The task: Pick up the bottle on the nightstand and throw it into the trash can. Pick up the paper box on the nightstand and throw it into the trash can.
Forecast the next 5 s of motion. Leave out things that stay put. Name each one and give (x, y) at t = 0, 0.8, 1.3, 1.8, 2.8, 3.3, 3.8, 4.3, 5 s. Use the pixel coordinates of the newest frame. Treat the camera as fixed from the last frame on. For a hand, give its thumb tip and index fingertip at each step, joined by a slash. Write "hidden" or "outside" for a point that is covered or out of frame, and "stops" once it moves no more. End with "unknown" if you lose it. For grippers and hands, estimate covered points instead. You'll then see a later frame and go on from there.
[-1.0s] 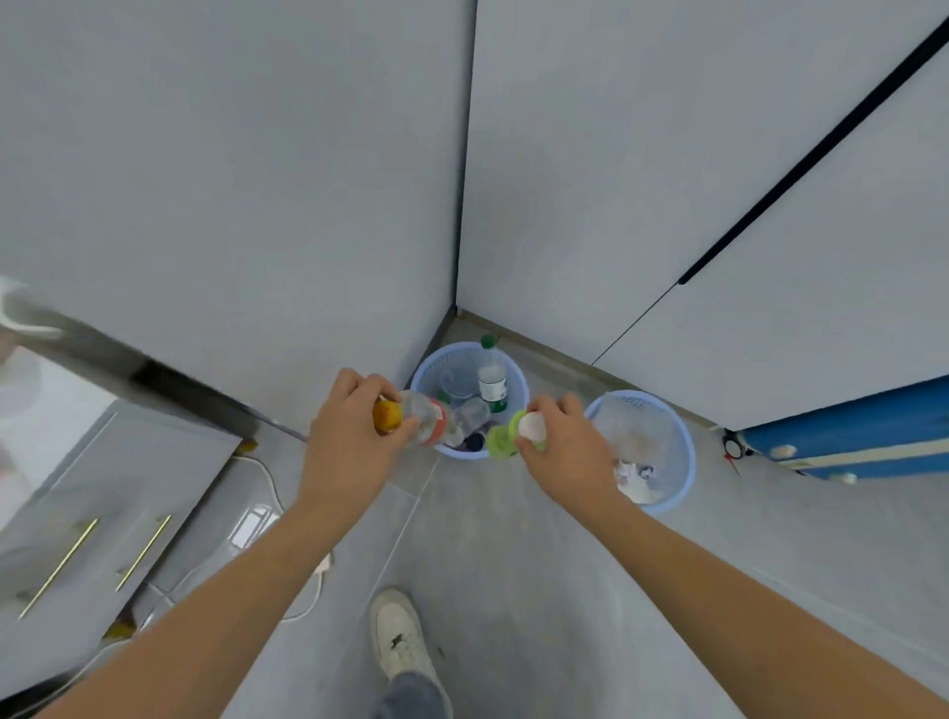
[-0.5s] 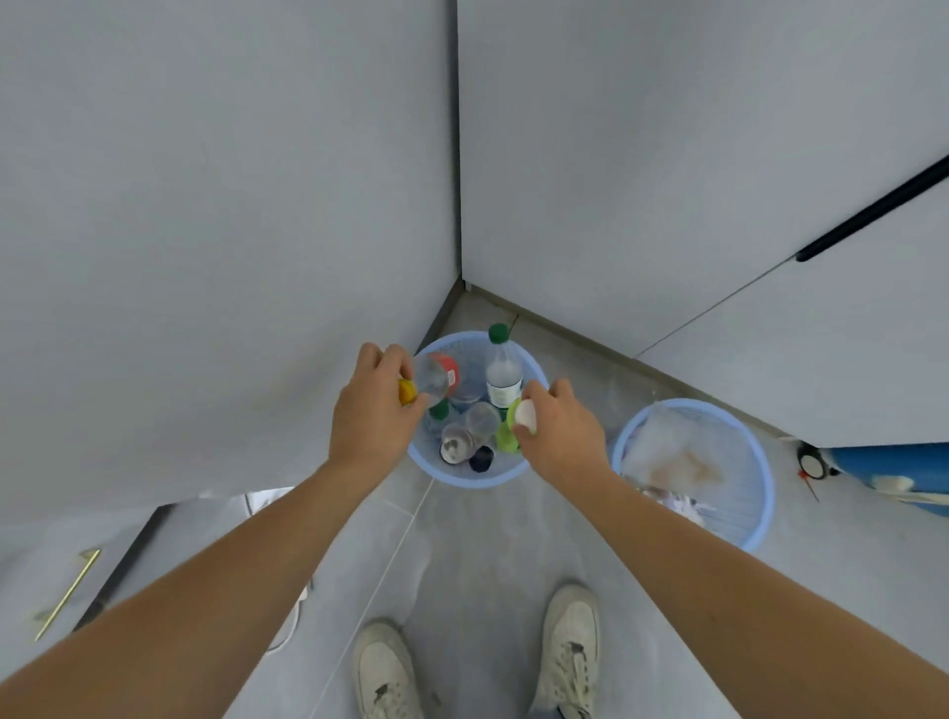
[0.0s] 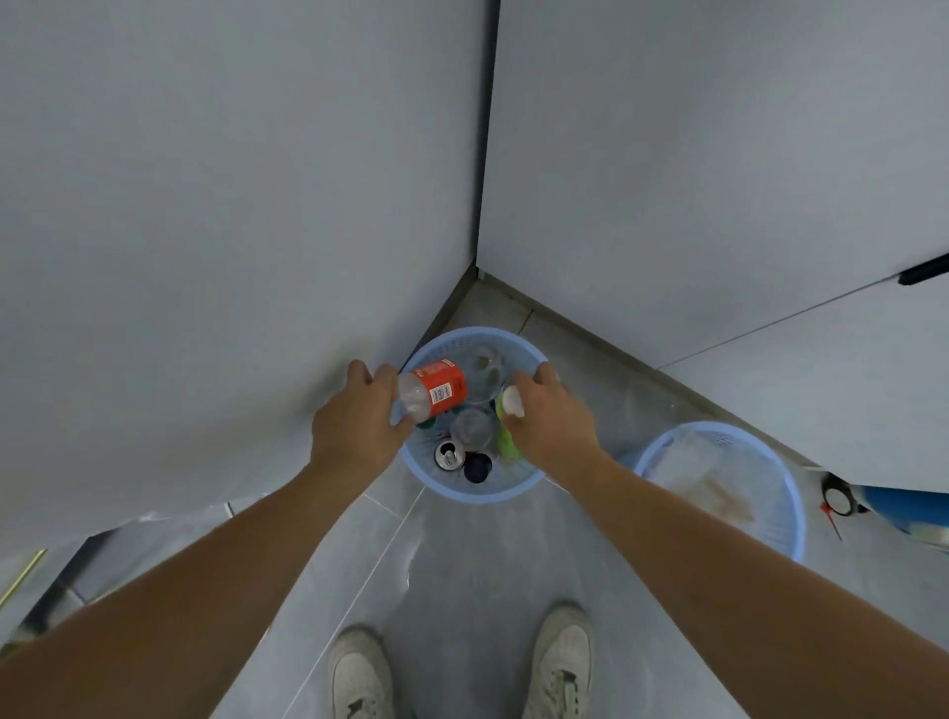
clear water bottle with white cap: hidden outside outside outside outside outside (434, 423) (457, 409) (464, 421)
clear water bottle with white cap: hidden outside outside outside outside (508, 602) (502, 444) (496, 424) (571, 439)
left hand: (410, 416)/(386, 396) (342, 570)/(300, 510) unknown
right hand: (509, 412)/(518, 385) (411, 520)/(431, 485) unknown

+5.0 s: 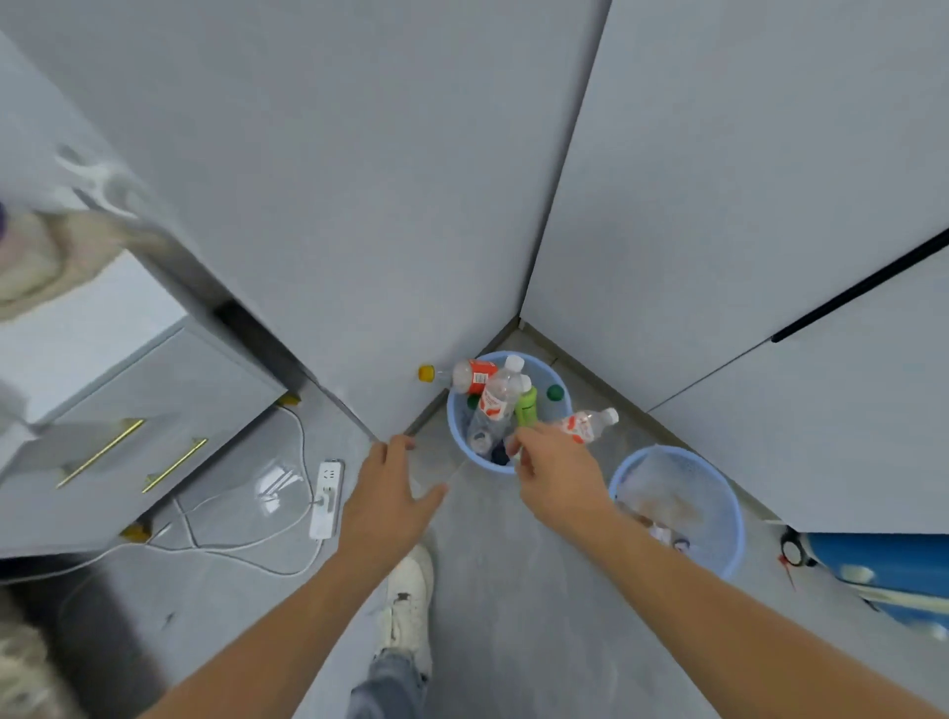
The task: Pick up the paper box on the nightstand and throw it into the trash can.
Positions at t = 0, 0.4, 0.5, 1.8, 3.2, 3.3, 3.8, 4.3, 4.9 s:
long paper box with power strip picture: outside outside outside outside (652, 563) (661, 552) (640, 543) (633, 537) (632, 540)
plain gray paper box: outside outside outside outside (730, 580) (741, 570) (713, 573) (676, 570) (675, 570)
left hand: (448, 480)/(415, 444) (243, 572)/(201, 543) (166, 561)/(130, 534) outside (703, 615)/(645, 542) (713, 583)/(658, 518) (694, 544)/(659, 509) (678, 551)/(648, 518) (669, 516)/(650, 495)
right hand: (527, 460)/(515, 456) (334, 546)/(329, 545) (262, 527)/(257, 530) outside (766, 671)/(787, 602) (767, 625)/(790, 583) (712, 573)/(729, 556) (671, 558)/(686, 558) (691, 540)/(695, 522)

